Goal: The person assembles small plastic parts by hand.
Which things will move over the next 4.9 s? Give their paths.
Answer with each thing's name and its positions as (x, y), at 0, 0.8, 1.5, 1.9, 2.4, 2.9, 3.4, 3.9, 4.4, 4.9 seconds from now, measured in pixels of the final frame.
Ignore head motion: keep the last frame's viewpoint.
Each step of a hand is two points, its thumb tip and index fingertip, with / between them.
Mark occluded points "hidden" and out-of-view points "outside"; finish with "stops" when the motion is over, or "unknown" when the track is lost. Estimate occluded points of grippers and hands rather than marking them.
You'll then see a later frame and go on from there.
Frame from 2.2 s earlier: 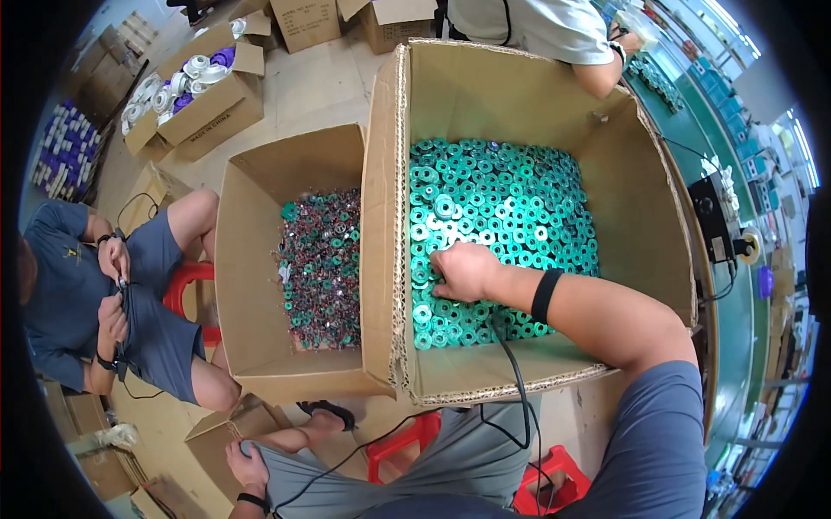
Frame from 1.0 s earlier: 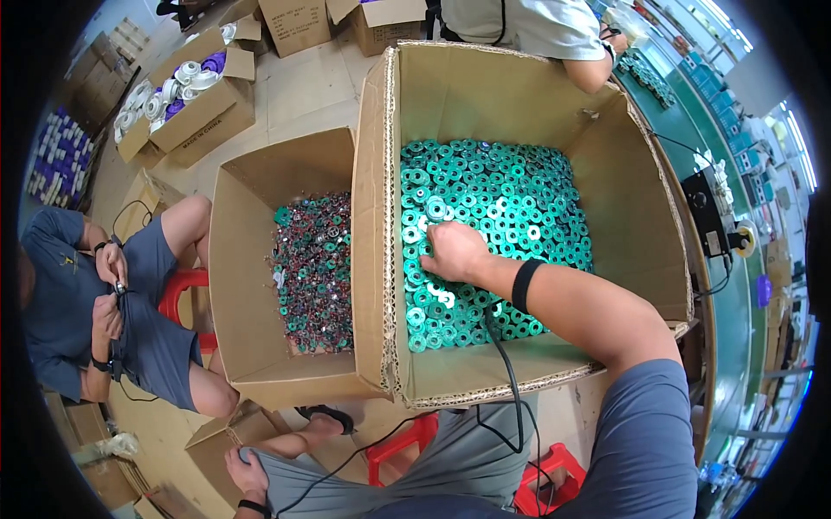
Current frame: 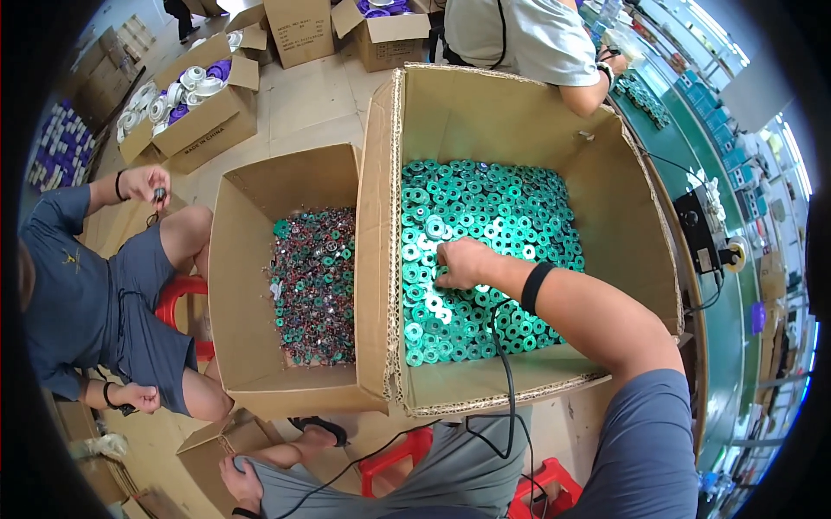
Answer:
right hand: (442, 284)/(447, 269) (437, 316)/(445, 296) (423, 359)/(432, 352) (431, 349)/(449, 345) (415, 455)/(450, 456) (291, 379)/(305, 377) (361, 331)/(371, 322) (352, 328)/(364, 329) (297, 341)/(298, 360) (293, 443)/(291, 461)

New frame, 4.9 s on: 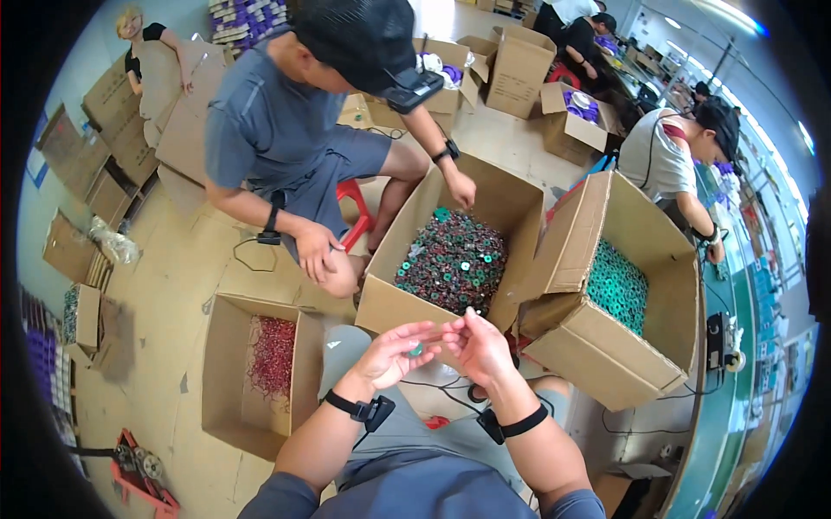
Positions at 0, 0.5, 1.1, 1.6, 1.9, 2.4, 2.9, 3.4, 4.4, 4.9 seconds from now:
small motor with round green circuit board: (414, 349) (403, 294) (401, 291) (450, 363) (450, 392) (454, 403) (453, 415) (451, 417) (452, 411) (463, 397)
left hand: (414, 340)/(431, 323) (400, 287)/(411, 285) (397, 290)/(403, 282) (444, 367)/(448, 350) (445, 397)/(451, 375) (445, 411)/(455, 392) (446, 425)/(454, 407) (444, 429)/(457, 407) (446, 421)/(459, 400) (458, 410)/(473, 382)
right hand: (472, 310)/(456, 324) (468, 340)/(460, 336) (457, 365)/(448, 365) (460, 381)/(466, 355) (463, 406)/(465, 393) (480, 413)/(485, 410) (477, 423)/(483, 424) (473, 429)/(479, 428) (477, 425)/(483, 420) (498, 408)/(482, 397)

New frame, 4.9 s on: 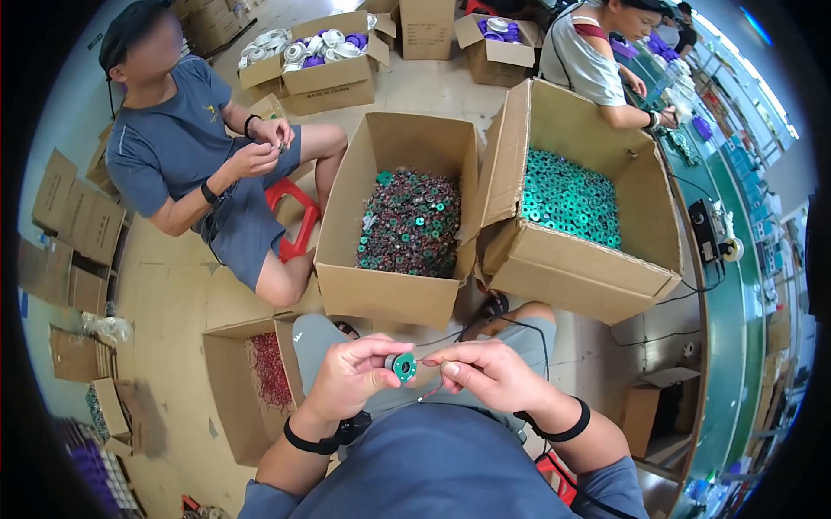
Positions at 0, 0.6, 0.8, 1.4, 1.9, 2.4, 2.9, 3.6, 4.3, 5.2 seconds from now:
small motor with round green circuit board: (403, 366) (405, 370) (404, 376) (408, 374) (416, 374) (414, 387) (417, 396) (418, 392) (426, 392) (424, 392)
left hand: (400, 380)/(409, 348) (404, 385)/(411, 355) (405, 392)/(413, 361) (402, 382)/(412, 357) (413, 388)/(421, 359) (414, 400)/(421, 368) (416, 408)/(422, 374) (417, 411)/(422, 377) (423, 410)/(428, 375) (428, 410)/(432, 376)
right hand: (444, 369)/(426, 361) (441, 387)/(444, 381) (442, 382)/(447, 376) (433, 385)/(436, 376) (453, 388)/(459, 382) (445, 404)/(452, 398) (451, 400)/(460, 394) (451, 400)/(457, 394) (455, 405)/(463, 399) (459, 398)/(463, 392)

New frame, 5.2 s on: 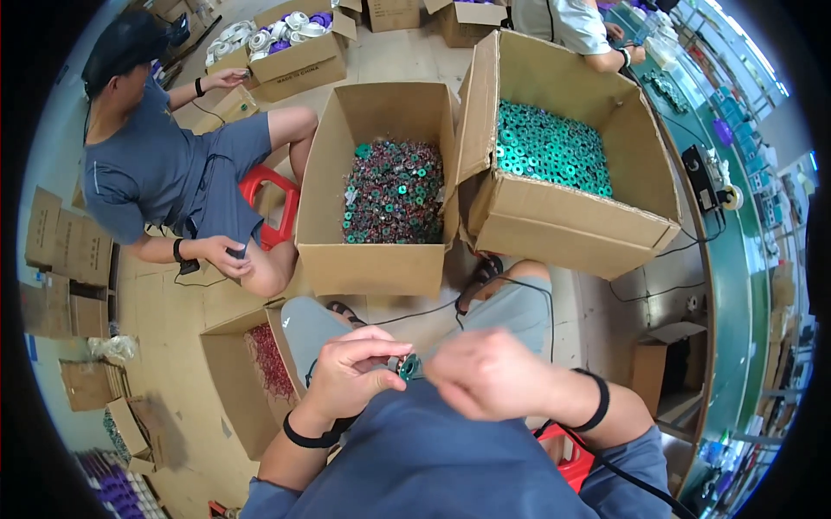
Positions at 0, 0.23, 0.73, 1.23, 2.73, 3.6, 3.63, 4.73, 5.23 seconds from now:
small motor with round green circuit board: (406, 366) (408, 372) (409, 363) (407, 348) (273, 374) (413, 338) (438, 323) hidden hidden
left hand: (413, 385)/(414, 347) (412, 387)/(413, 351) (406, 380)/(407, 344) (408, 364)/(408, 333) (273, 378)/(271, 366) (380, 346)/(374, 318) (373, 341)/(362, 313) (315, 299)/(304, 289) (326, 299)/(313, 289)
right hand: (445, 370)/(449, 363) (442, 374)/(447, 367) (445, 368)/(446, 366) (440, 361)/(444, 357) (401, 340)/(405, 346) (419, 355)/(394, 327) (441, 343)/(415, 311) (501, 134)/(507, 129) (524, 87)/(521, 83)

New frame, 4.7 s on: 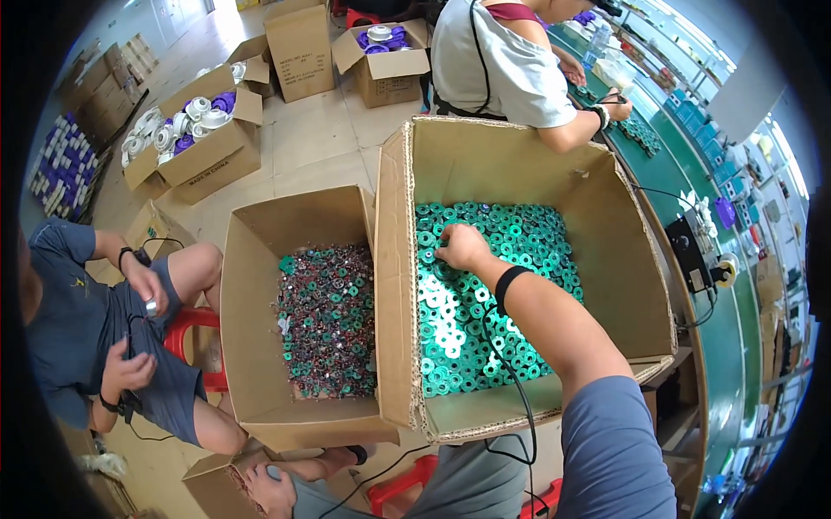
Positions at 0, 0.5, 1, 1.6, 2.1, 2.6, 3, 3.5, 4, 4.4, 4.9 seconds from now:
small motor with round green circuit board: hidden hidden hidden hidden hidden (305, 367) outside outside (298, 509) (317, 503) outside
left hand: (277, 476)/(263, 466) (287, 473)/(272, 463) (295, 481)/(279, 471) (288, 490)/(274, 478) (292, 484)/(278, 471) (297, 488)/(277, 476) (317, 511)/(332, 505) (305, 506)/(315, 508) (289, 496)/(305, 501) (320, 506)/(325, 489) outside
right hand: (437, 255)/(443, 241) (459, 220)/(454, 206) (260, 468)/(256, 461) (361, 344)/(367, 339) (378, 343)/(378, 341) (320, 384)/(315, 369) outside (401, 496)/(404, 491) outside (388, 472)/(388, 462) outside

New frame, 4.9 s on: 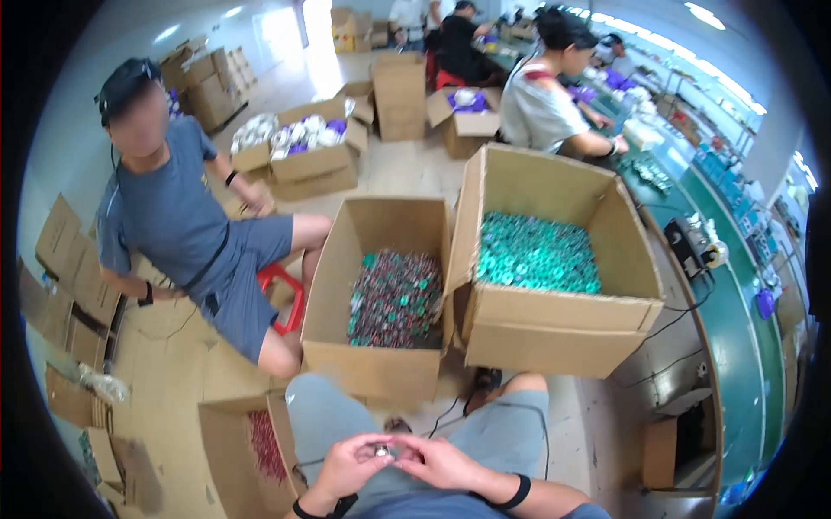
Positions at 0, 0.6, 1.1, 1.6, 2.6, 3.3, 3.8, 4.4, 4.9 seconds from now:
small motor with round green circuit board: (384, 452) (404, 434) (389, 435) (381, 425) (386, 432) (390, 439) (377, 433) (384, 437) (380, 441)
left hand: (389, 460)/(389, 444) (396, 438)/(402, 419) (388, 447)/(390, 424) (383, 440)/(385, 417) (383, 439)/(390, 422) (389, 447)/(390, 427) (382, 449)/(377, 424) (385, 453)/(385, 429) (381, 455)/(378, 431)
right hand: (397, 466)/(390, 439) (423, 436)/(424, 431) (414, 430)/(413, 423) (406, 434)/(409, 427) (415, 434)/(414, 432) (411, 432)/(413, 431) (403, 433)/(408, 430) (408, 443)/(412, 442) (407, 447)/(405, 443)

